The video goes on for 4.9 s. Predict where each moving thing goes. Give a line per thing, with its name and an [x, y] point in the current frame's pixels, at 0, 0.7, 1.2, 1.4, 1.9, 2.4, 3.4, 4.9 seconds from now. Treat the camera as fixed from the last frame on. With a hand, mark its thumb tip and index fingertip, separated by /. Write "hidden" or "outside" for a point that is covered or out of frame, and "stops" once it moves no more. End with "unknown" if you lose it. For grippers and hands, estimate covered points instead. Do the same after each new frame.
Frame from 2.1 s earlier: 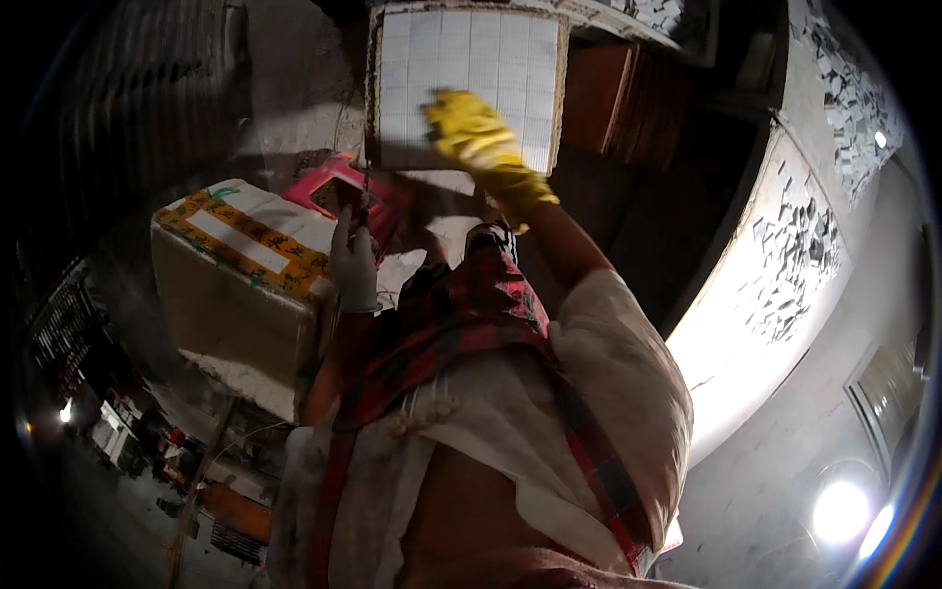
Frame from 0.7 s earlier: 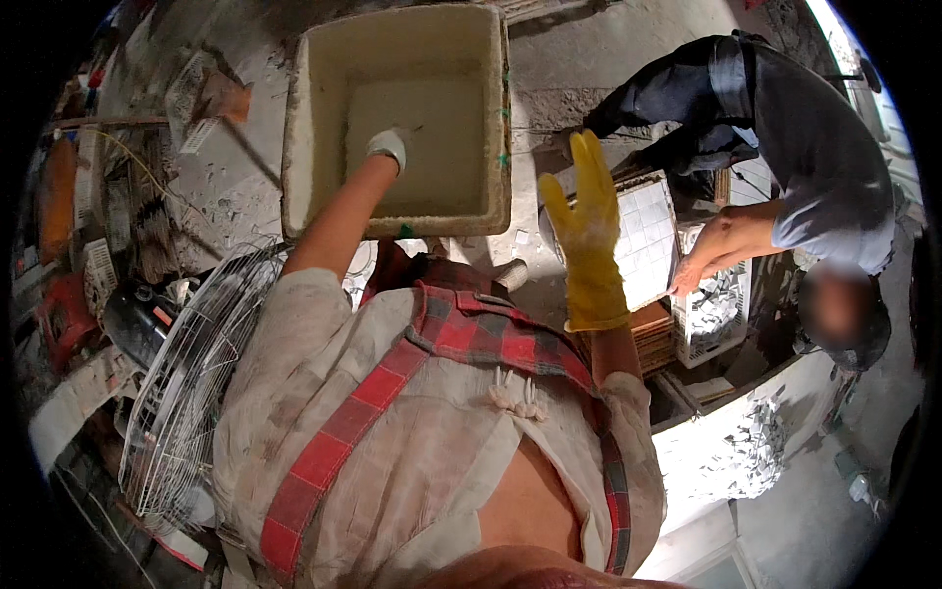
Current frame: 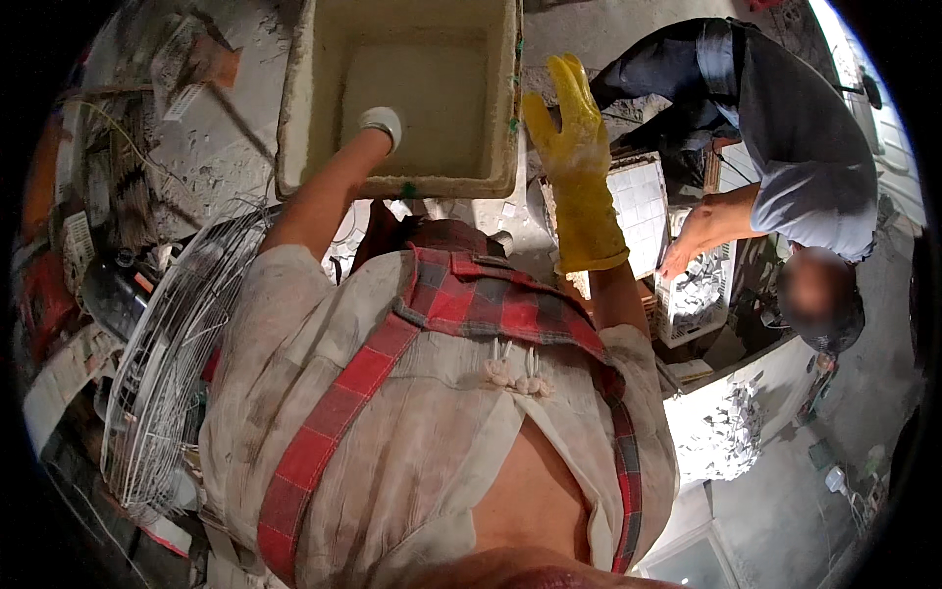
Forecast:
small metal knife-like tool: [408, 103] [413, 110] [405, 110] [402, 110] [395, 111] [363, 116] [297, 134] [562, 185]
white mesh sheet: hidden hidden hidden hidden hidden hidden [356, 65] [629, 242]
left hand: [392, 131]/[389, 129] [393, 121]/[398, 117] [380, 121]/[380, 120] [363, 130]/[366, 128] [378, 130]/[381, 126] [354, 137]/[351, 122] [303, 137]/[295, 123] [561, 184]/[562, 184]
right hand: [532, 92]/[559, 67] [447, 142]/[454, 135] [458, 125]/[440, 101] [424, 110]/[436, 103] [420, 96]/[427, 92] [419, 117]/[425, 104] [404, 58]/[402, 54] [649, 285]/[645, 270]

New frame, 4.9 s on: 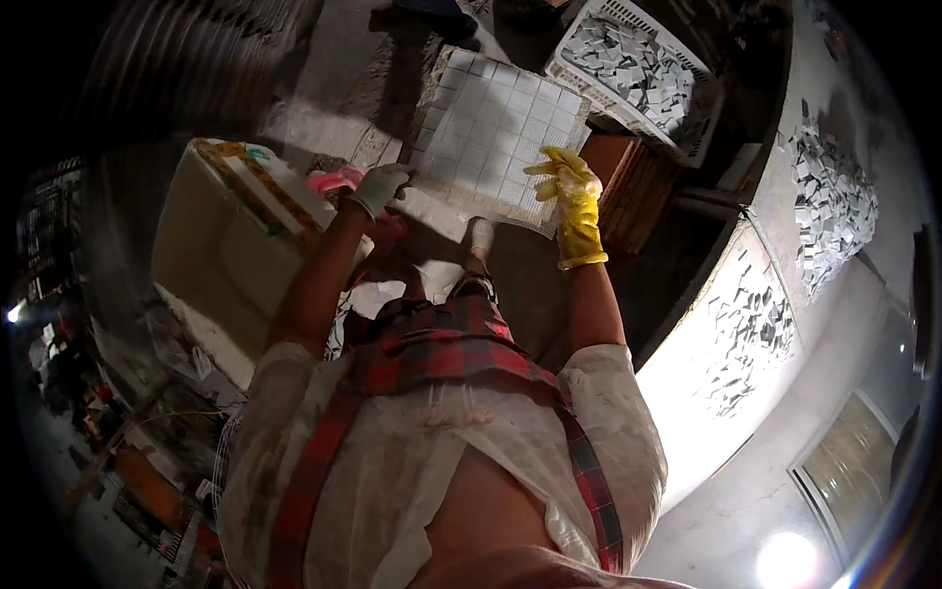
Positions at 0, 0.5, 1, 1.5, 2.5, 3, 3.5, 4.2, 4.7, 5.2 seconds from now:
small metal knife-like tool: [411, 172] [408, 151] [398, 159] [402, 175] [412, 174] [411, 175] [415, 182] [390, 226] [389, 216] [216, 253]
white mesh sheet: [490, 156] [492, 139] [487, 143] [487, 137] [496, 134] stops
left hand: [405, 175]/[413, 170] [400, 155]/[406, 149] [391, 160]/[396, 156] [397, 191]/[402, 178] [401, 193]/[402, 181] [400, 197]/[402, 185] [401, 201]/[405, 188] [380, 242]/[380, 231] [377, 231]/[379, 213] [227, 270]/[223, 261]
right hand: [562, 165]/[550, 152] [550, 137]/[538, 125] [547, 136]/[534, 127] [542, 141]/[533, 133] [552, 137]/[547, 145] [562, 126]/[573, 130] [460, 91]/[453, 73] [473, 112]/[477, 94] [509, 135]/[516, 119] [412, 113]/[416, 85]

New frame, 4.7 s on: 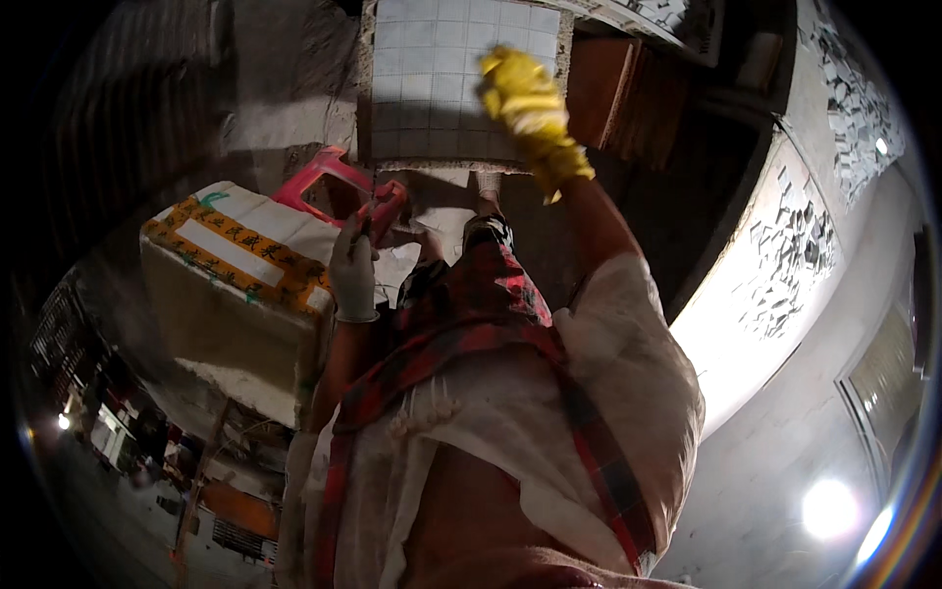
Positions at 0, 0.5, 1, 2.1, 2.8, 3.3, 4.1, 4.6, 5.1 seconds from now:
small metal knife-like tool: [368, 218] [213, 319] [254, 273] hidden [239, 400] [238, 383] [375, 305] [496, 243] [491, 230]
white mesh sheet: hidden hidden hidden hidden [239, 314] [197, 319] [381, 289] [600, 236] [608, 243]
left hand: [359, 240]/[355, 217] [229, 332]/[223, 323] [258, 287]/[257, 280] [282, 318]/[283, 313] [242, 402]/[236, 397] [242, 390]/[237, 381] [325, 285]/[328, 266] [479, 246]/[486, 245] [469, 237]/[485, 231]
right hand: [479, 79]/[482, 57] [353, 92]/[344, 60] [456, 109]/[453, 77] [305, 277]/[300, 263] [240, 299]/[229, 292] [193, 306]/[183, 293] [470, 284]/[402, 219] [689, 310]/[668, 274] [683, 274]/[667, 251]

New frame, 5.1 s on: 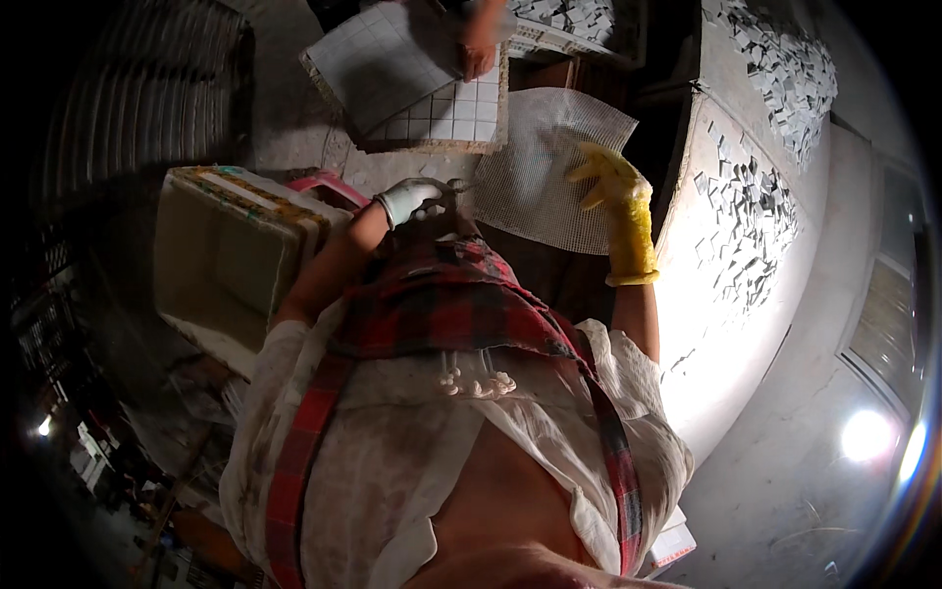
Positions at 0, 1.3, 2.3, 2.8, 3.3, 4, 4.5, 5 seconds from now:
small metal knife-like tool: [456, 188] [362, 139] [360, 143] [359, 144] [362, 148] [364, 146] [369, 144] [357, 158]
white mesh sheet: [548, 168] [431, 88] [429, 93] [428, 90] [429, 93] [432, 89] stops
left hand: [438, 193]/[452, 192] [354, 144]/[363, 140] [349, 139]/[357, 135] [358, 165]/[359, 149] [361, 169]/[359, 153] stops
right hand: [605, 158]/[590, 150] [469, 54]/[459, 56] [463, 60]/[452, 59] [468, 65]/[458, 65] [478, 76]/[480, 79] [483, 73]/[494, 74] [390, 66]/[389, 52] [433, 62]/[438, 52]

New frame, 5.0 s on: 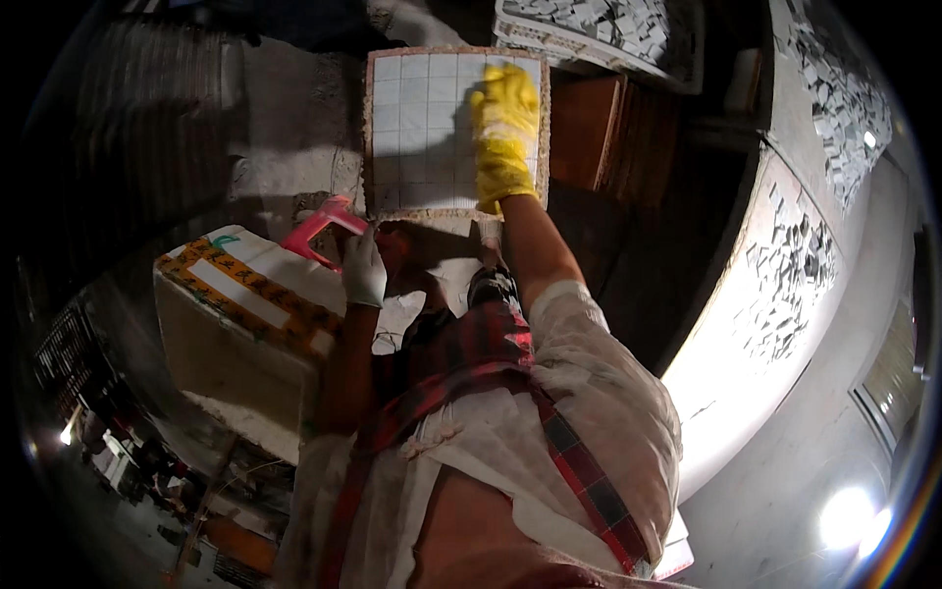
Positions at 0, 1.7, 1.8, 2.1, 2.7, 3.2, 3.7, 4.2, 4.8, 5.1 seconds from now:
small metal knife-like tool: [368, 225] [204, 345] [204, 352] [265, 336] [280, 314] [251, 292] [261, 314] [271, 335] [246, 355] [262, 415]
left hand: [373, 243]/[371, 223] [235, 367]/[226, 358] [227, 372]/[220, 364] [267, 345]/[265, 338] [281, 323]/[283, 322] [257, 308]/[262, 306] [258, 299]/[264, 293] [279, 350]/[283, 348] [259, 364]/[251, 358] [278, 424]/[265, 421]
right hand: [456, 104]/[461, 89] [367, 161]/[355, 131] [366, 181]/[352, 154] [478, 136]/[479, 109] [438, 191]/[438, 162] [319, 215]/[295, 183] [365, 214]/[346, 179] [230, 361]/[189, 327] [308, 292]/[295, 283] [244, 344]/[235, 337]

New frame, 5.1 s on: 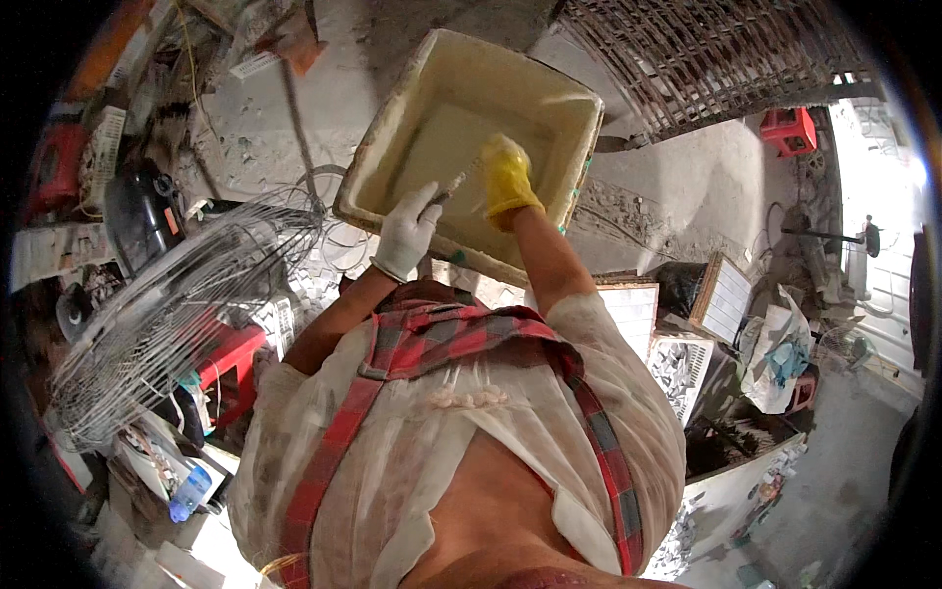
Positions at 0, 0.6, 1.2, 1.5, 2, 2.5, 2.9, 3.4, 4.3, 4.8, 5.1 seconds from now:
small metal knife-like tool: [447, 188] [425, 226] [433, 210] [430, 207] [527, 214] [603, 249] [623, 281] [617, 282] [609, 294] [595, 286] [597, 284]
white mesh sheet: hidden [527, 153] [553, 131] [501, 142] [697, 383] [634, 479] [614, 499] [613, 498] [603, 488] [595, 483] [596, 481]
left hand: [435, 208]/[433, 186] [405, 246]/[401, 224] [407, 241]/[411, 218] [402, 236]/[409, 216] [495, 230]/[509, 217] [575, 255]/[586, 252] [598, 281]/[607, 278] [596, 281]/[604, 279] [588, 292]/[585, 300] [546, 296]/[563, 287] [555, 293]/[567, 282]
right hand: [477, 151]/[481, 137] [505, 166]/[509, 160] [532, 153]/[537, 150] [515, 144]/[514, 136] [758, 383]/[767, 360] [662, 496]/[660, 488] [645, 518]/[642, 509] [637, 515]/[634, 505] [627, 514]/[622, 505] [620, 509]/[617, 501] [618, 510]/[615, 500]

